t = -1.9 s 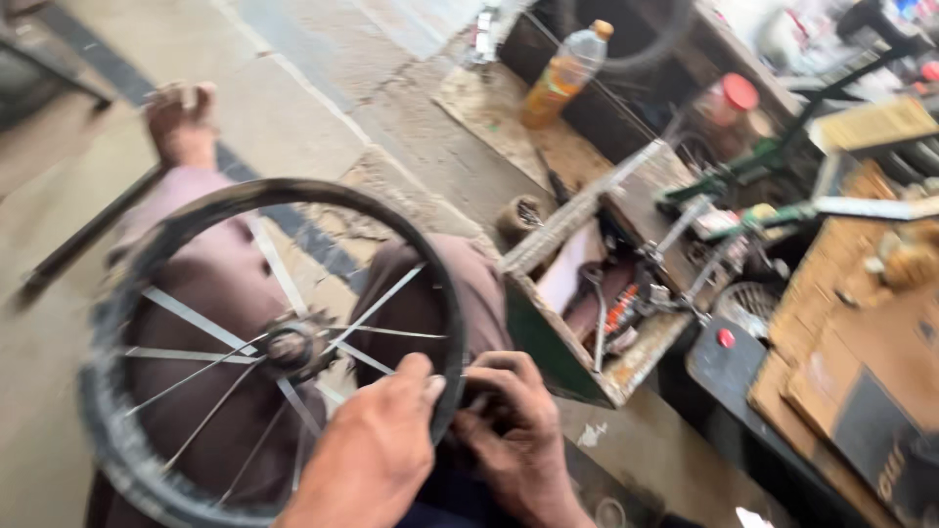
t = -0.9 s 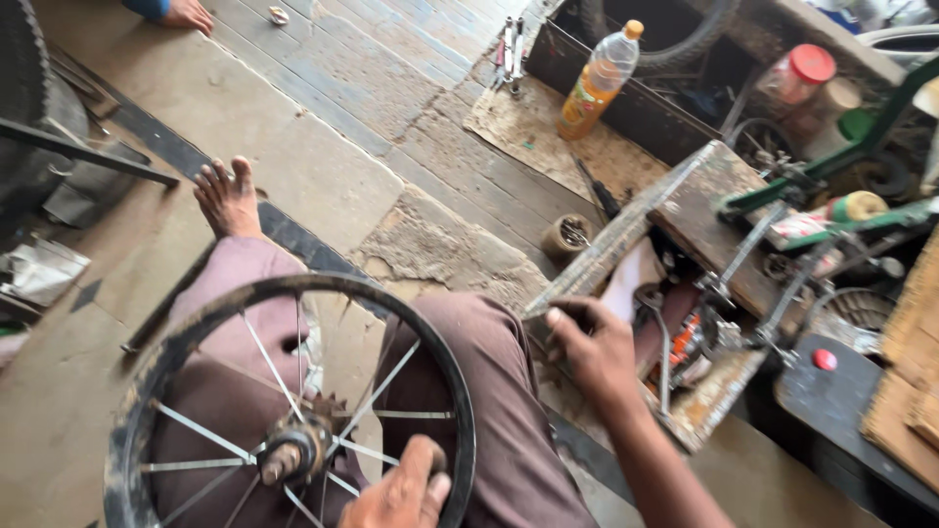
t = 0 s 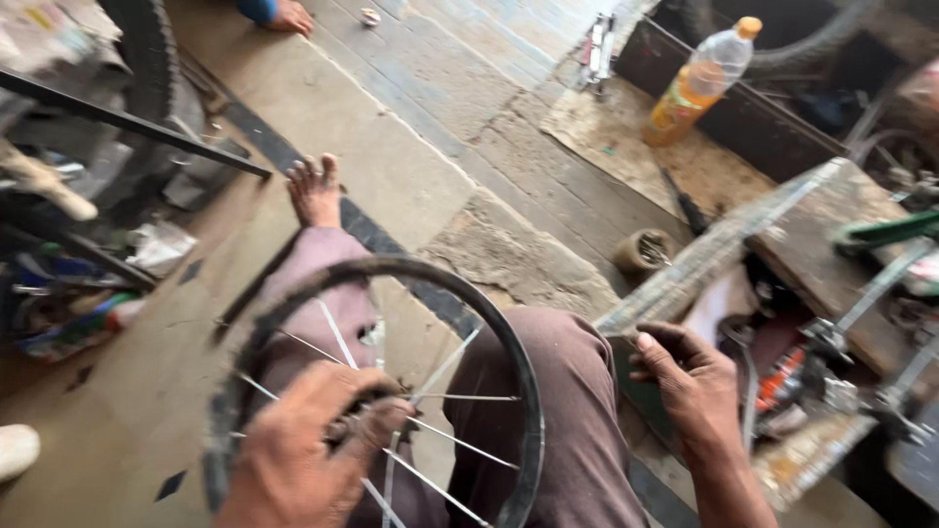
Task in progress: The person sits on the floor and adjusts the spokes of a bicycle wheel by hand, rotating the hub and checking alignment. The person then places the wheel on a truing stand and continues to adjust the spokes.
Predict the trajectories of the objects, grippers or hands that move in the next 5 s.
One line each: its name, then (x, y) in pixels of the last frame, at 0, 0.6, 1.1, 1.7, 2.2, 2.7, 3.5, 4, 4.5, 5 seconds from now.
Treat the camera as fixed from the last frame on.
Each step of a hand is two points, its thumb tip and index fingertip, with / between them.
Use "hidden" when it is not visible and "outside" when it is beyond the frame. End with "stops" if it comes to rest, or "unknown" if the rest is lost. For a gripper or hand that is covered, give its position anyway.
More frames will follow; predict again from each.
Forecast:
small black spoked bicycle wheel: (374, 415) (274, 181) (273, 138) (248, 188) (263, 205) (274, 213) (281, 211) (304, 214) stops
small open plastic jar of spoke nipples and nuts: (643, 254) (643, 254) (629, 250) (506, 296) (495, 304) (481, 313) (437, 286) (394, 259) (433, 270) (421, 261)
left hand: (391, 417)/(372, 382) (235, 140)/(262, 178) (363, 77)/(331, 109) (312, 154)/(255, 142) (340, 165)/(276, 153) (359, 178)/(292, 169) (358, 183)/(307, 180) (378, 196)/(329, 187) (353, 197)/(327, 185) (358, 198)/(325, 185)
right hand: (647, 342)/(642, 331) (679, 164)/(695, 116) (622, 271)/(662, 224) (538, 298)/(533, 287) (508, 334)/(511, 295) (522, 354)/(542, 307) (471, 380)/(469, 354) (460, 449)/(460, 432) (532, 350)/(579, 319) (511, 344)/(534, 329)

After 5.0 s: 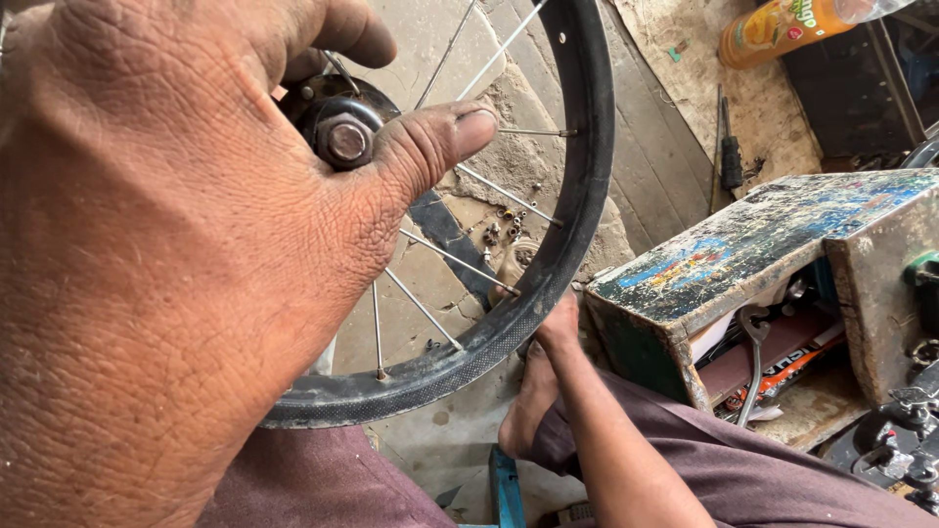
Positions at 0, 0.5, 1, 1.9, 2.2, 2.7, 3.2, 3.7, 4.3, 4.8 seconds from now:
small black spoked bicycle wheel: (308, 132) (327, 140) (345, 142) (364, 155) (364, 158) (368, 161) (368, 162) (337, 160) (368, 155) outside
small open plastic jar of spoke nipples and nuts: (521, 267) (504, 297) (489, 295) (480, 317) stops
left hand: (445, 135)/(362, 74) (466, 130)/(397, 63) (467, 149)/(401, 80) (473, 166)/(416, 97) (477, 167)/(412, 93) (481, 174)/(414, 88) (478, 176)/(409, 91) (496, 185)/(406, 94) (529, 164)/(434, 100) outside
right hand: (506, 282)/(533, 267) (478, 297)/(501, 297) (458, 303)/(473, 305) (524, 272)/(535, 273) (503, 256)/(510, 256) (523, 262)/(519, 264) (510, 240)/(507, 238) (516, 253)/(528, 245) (572, 229)/(576, 232) outside

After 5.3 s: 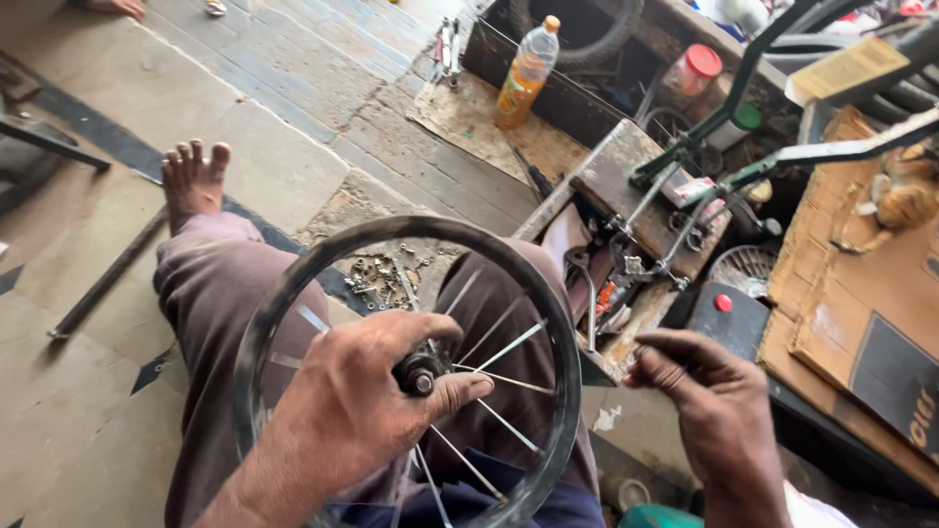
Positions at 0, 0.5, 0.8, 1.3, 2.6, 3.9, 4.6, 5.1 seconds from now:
small black spoked bicycle wheel: (412, 374) (432, 397) (441, 390) (460, 377) (460, 375) (446, 378) (445, 383) (443, 385)
left hand: (487, 392)/(452, 332) (487, 388)/(474, 353) (497, 379)/(481, 334) (529, 414)/(515, 415) (538, 428)/(523, 433) (516, 412)/(523, 384) (458, 429)/(428, 318) (476, 374)/(470, 364)
right hand: (651, 359)/(646, 339) (594, 426)/(582, 411) (602, 426)/(592, 409) (612, 423)/(605, 402) (608, 415)/(608, 388) (604, 417)/(601, 390) (594, 415)/(590, 395) (588, 417)/(582, 392)

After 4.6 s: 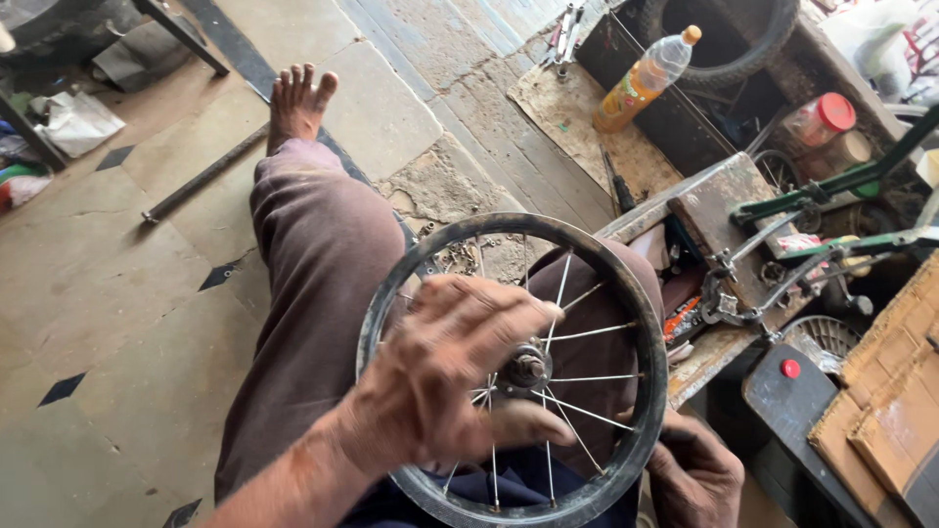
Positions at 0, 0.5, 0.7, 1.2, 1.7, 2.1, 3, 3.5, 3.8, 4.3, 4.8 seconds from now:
left hand: (557, 422)/(543, 303) (569, 371)/(565, 360) (544, 302)/(536, 297) (436, 231)/(417, 204) (441, 236)/(416, 209) (439, 236)/(417, 210) (432, 228)/(409, 203) (431, 230)/(408, 203) (431, 230)/(408, 204) (434, 232)/(411, 206) (436, 235)/(416, 212)

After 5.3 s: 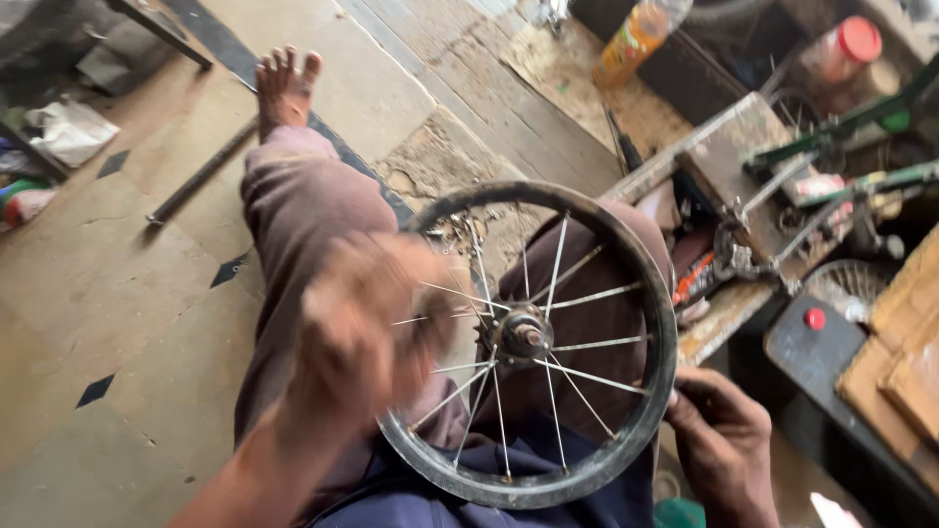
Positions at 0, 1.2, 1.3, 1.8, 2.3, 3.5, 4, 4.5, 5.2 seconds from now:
left hand: (480, 298)/(468, 282) (548, 481)/(552, 456) (552, 467)/(565, 440) (451, 409)/(450, 380) (437, 469)/(483, 447) (468, 466)/(480, 446) (470, 463)/(476, 441) (470, 462)/(484, 434) (558, 371)/(553, 328)
right hand: (667, 397)/(660, 377) (661, 393)/(653, 370) (673, 374)/(668, 348) (666, 345)/(666, 320) (669, 343)/(664, 323) (668, 346)/(662, 327) (668, 346)/(663, 324) (669, 347)/(665, 326) (684, 333)/(680, 317)

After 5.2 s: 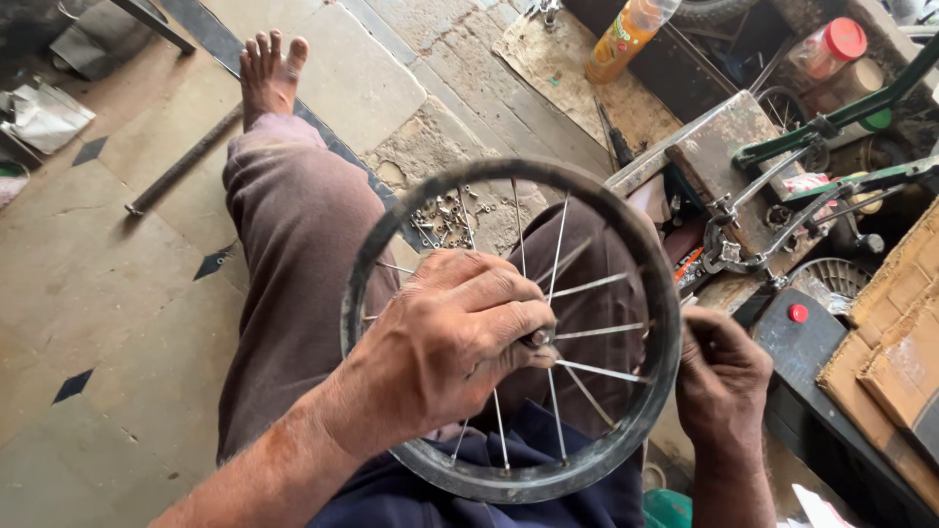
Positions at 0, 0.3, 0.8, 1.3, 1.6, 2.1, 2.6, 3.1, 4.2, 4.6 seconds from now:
small black spoked bicycle wheel: (512, 330) (486, 330) (485, 331) (484, 329) (493, 326) (495, 333) (500, 326) (494, 328) stops
left hand: (551, 365)/(547, 322) (550, 337)/(522, 298) (538, 345)/(517, 307) (518, 356)/(530, 299) (537, 335)/(531, 300) (538, 341)/(532, 303) (620, 384)/(623, 361) (619, 388)/(606, 347) (607, 391)/(611, 370) (605, 411)/(604, 385)
right hand: (674, 328)/(670, 312) (675, 363)/(665, 343) (636, 363)/(635, 342) (621, 424)/(617, 396) (639, 408)/(640, 379) (649, 354)/(644, 333) (652, 350)/(648, 330) (631, 421)/(630, 389) (619, 414)/(618, 393) (619, 416)/(620, 390)

